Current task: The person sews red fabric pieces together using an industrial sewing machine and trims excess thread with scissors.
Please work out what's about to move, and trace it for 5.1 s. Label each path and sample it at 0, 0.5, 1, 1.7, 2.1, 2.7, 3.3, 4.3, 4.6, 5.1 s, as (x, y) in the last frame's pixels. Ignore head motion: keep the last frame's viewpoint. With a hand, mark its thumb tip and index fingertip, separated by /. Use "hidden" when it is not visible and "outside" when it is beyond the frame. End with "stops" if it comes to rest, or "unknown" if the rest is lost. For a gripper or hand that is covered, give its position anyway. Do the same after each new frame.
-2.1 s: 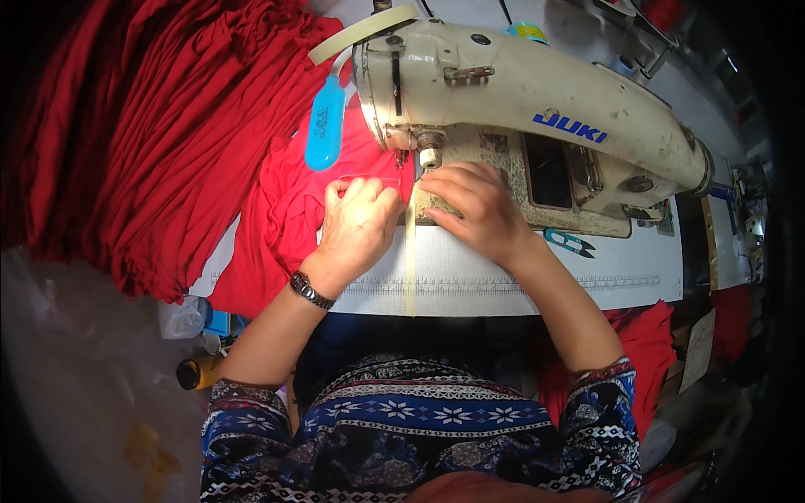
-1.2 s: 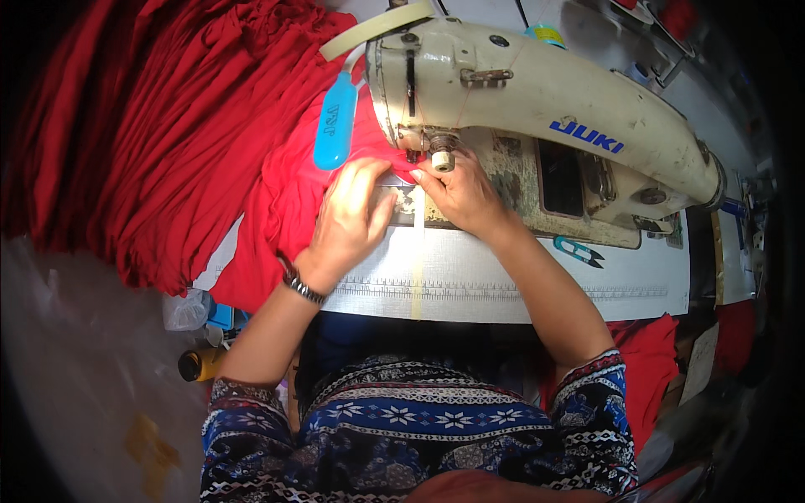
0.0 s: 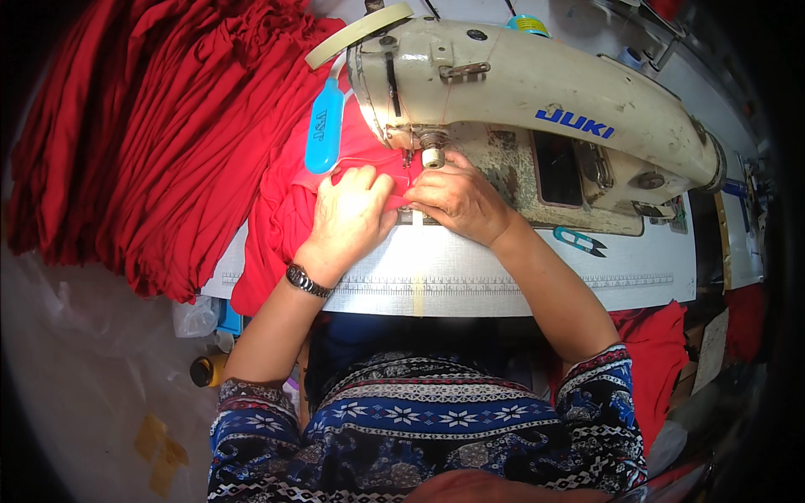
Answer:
red T-shirt with white-marked collar: (297, 207) (296, 202) (297, 202) (304, 205) (304, 204) (304, 205) (310, 210) (312, 204) (305, 199) (306, 191)
left hand: (392, 211)/(392, 190) (391, 166)/(381, 166) (400, 177)/(387, 175) (403, 206)/(399, 201) (398, 210)/(401, 188) (388, 210)/(399, 189) (403, 221)/(403, 204) (400, 223)/(405, 203) (390, 216)/(398, 182) (380, 213)/(395, 178)
right hand: (419, 208)/(412, 198) (413, 177)/(413, 160) (406, 185)/(412, 165) (413, 187)/(410, 176) (415, 209)/(420, 185) (415, 213)/(415, 184) (423, 199)/(414, 180) (413, 201)/(416, 185) (417, 208)/(417, 184) (416, 207)/(414, 183)

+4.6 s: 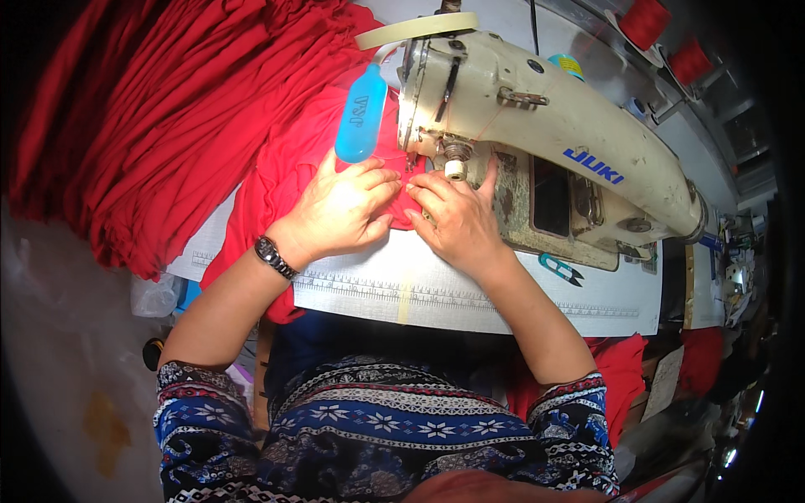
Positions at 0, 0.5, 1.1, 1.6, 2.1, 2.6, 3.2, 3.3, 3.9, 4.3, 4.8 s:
left hand: (381, 218)/(395, 184) (372, 213)/(393, 181) (381, 214)/(393, 179) (387, 209)/(395, 172) (385, 207)/(395, 173) (388, 209)/(397, 172) (389, 209)/(397, 167) (388, 207)/(396, 166) (390, 207)/(397, 164) (390, 207)/(397, 162) (376, 212)/(379, 162)
right hand: (409, 214)/(413, 190) (409, 213)/(411, 189) (410, 208)/(413, 185) (411, 202)/(411, 181) (410, 203)/(411, 184) (409, 201)/(409, 180) (407, 198)/(412, 186) (410, 199)/(414, 188) (603, 266)/(630, 245) (603, 268)/(628, 247) (661, 245)/(673, 230)

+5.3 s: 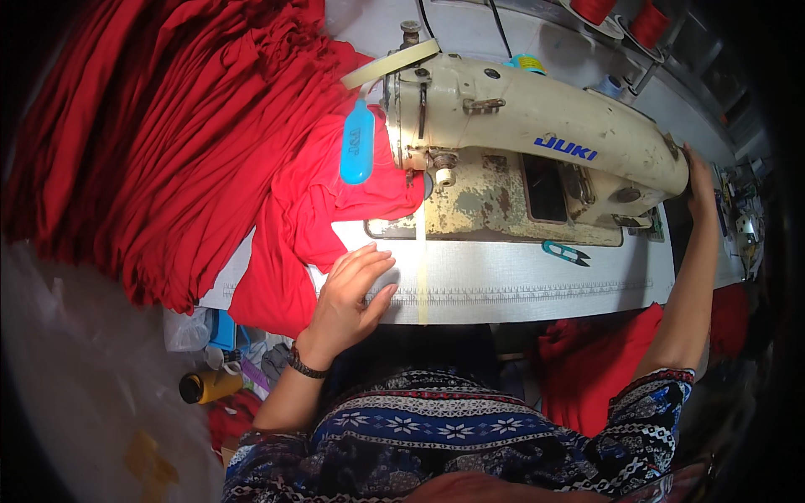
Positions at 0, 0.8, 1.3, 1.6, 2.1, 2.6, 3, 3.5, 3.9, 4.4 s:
red T-shirt with white-marked collar: (314, 211) (314, 211) (314, 211) (314, 211) (296, 215) (289, 208) (263, 224) (300, 211) (294, 206) (304, 216)
left hand: (389, 289)/(389, 262) (392, 262)/(388, 236) (404, 202)/(411, 169) (372, 214)/(382, 200) (385, 206)/(382, 166) (372, 154)/(375, 130) (368, 152)/(363, 130) (377, 193)/(384, 185) (371, 196)/(377, 186) (349, 238)/(355, 226)
right hand: (683, 140)/(673, 146) (685, 151)/(678, 150) (672, 192)/(673, 191) (675, 191)/(676, 191) (621, 210)/(621, 192) (456, 153)/(458, 138) (424, 148)/(426, 134) (403, 184)/(409, 184) (405, 181)/(406, 183) (392, 243)/(382, 227)

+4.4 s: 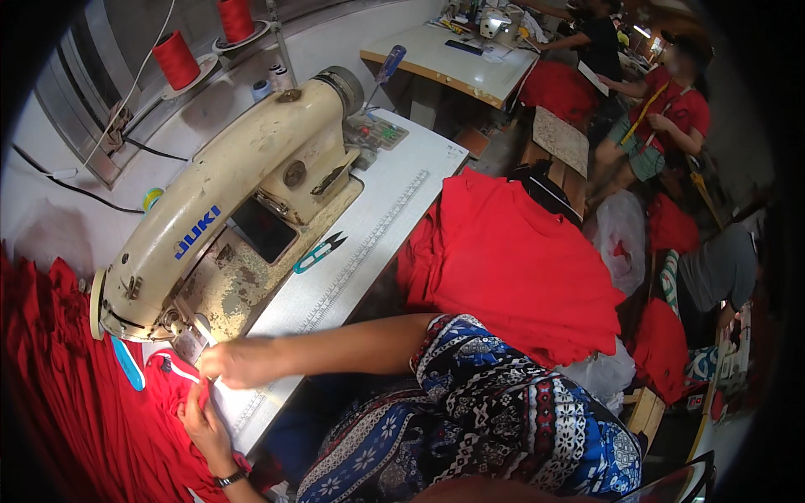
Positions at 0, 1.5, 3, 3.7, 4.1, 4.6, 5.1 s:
red T-shirt with white-marked collar: (170, 415) (241, 409) (242, 451) (217, 485) outside outside (240, 419)
left hand: (203, 400)/(197, 388) (179, 373)/(186, 375) (202, 408)/(190, 401) (108, 491)/(104, 485) outside/(130, 499) unknown
right hand: (222, 378)/(206, 375) (198, 358)/(199, 364) (212, 393)/(202, 382) (255, 388)/(242, 384) (341, 494)/(309, 491) (214, 391)/(203, 381) (219, 327)/(203, 289)

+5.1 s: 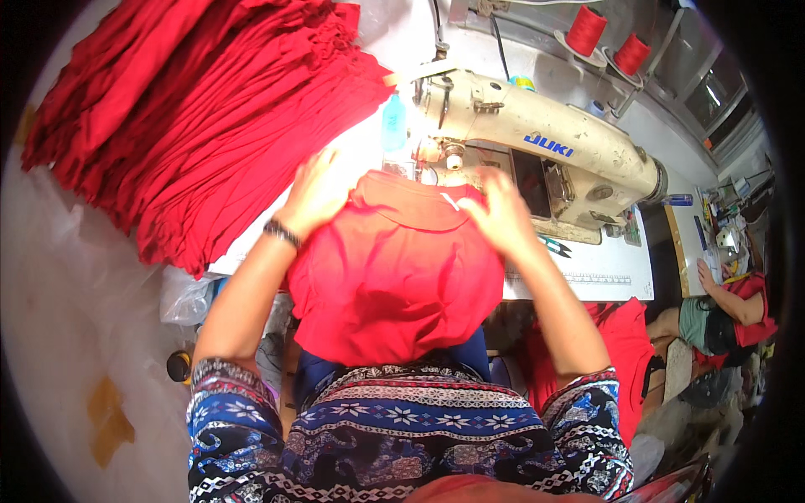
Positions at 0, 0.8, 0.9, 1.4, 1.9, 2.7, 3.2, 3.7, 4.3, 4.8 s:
red T-shirt with white-marked collar: (396, 264) (401, 260) (391, 266) (418, 268) (404, 266) (402, 257) (402, 261) (415, 268) (405, 267) (413, 266)
left hand: (357, 175)/(349, 161) (381, 230)/(371, 192) (404, 202)/(395, 188) (330, 202)/(329, 191) (352, 184)/(354, 179) (356, 180)/(364, 167) (351, 183)/(359, 174) (411, 236)/(420, 223) (363, 199)/(366, 177) (437, 209)/(440, 203)
right hand: (461, 206)/(476, 177) (460, 244)/(467, 211) (422, 247)/(421, 226) (508, 290)/(537, 283) (454, 213)/(455, 206) (438, 201)/(431, 196) (443, 207)/(432, 198) (438, 206)/(427, 205) (439, 204)/(428, 205) (445, 194)/(431, 206)

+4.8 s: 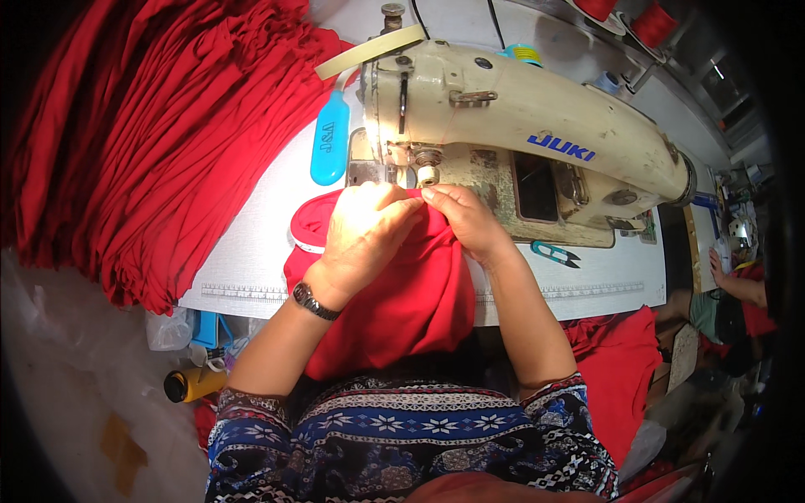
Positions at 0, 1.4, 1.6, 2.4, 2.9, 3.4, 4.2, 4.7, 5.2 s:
left hand: (412, 217)/(414, 210) (340, 194)/(344, 184) (376, 207)/(375, 188) (397, 215)/(401, 210) (320, 200)/(312, 199) (410, 246)/(408, 245) (327, 206)/(330, 201) (331, 210)/(336, 200) (422, 243)/(435, 224)
right hand: (424, 192)/(409, 205) (411, 211)/(408, 215) (411, 214)/(405, 212) (412, 201)/(407, 212) (414, 202)/(404, 212) (417, 200)/(410, 213) (423, 198)/(417, 190) (418, 202)/(411, 194) (391, 212)/(390, 200)

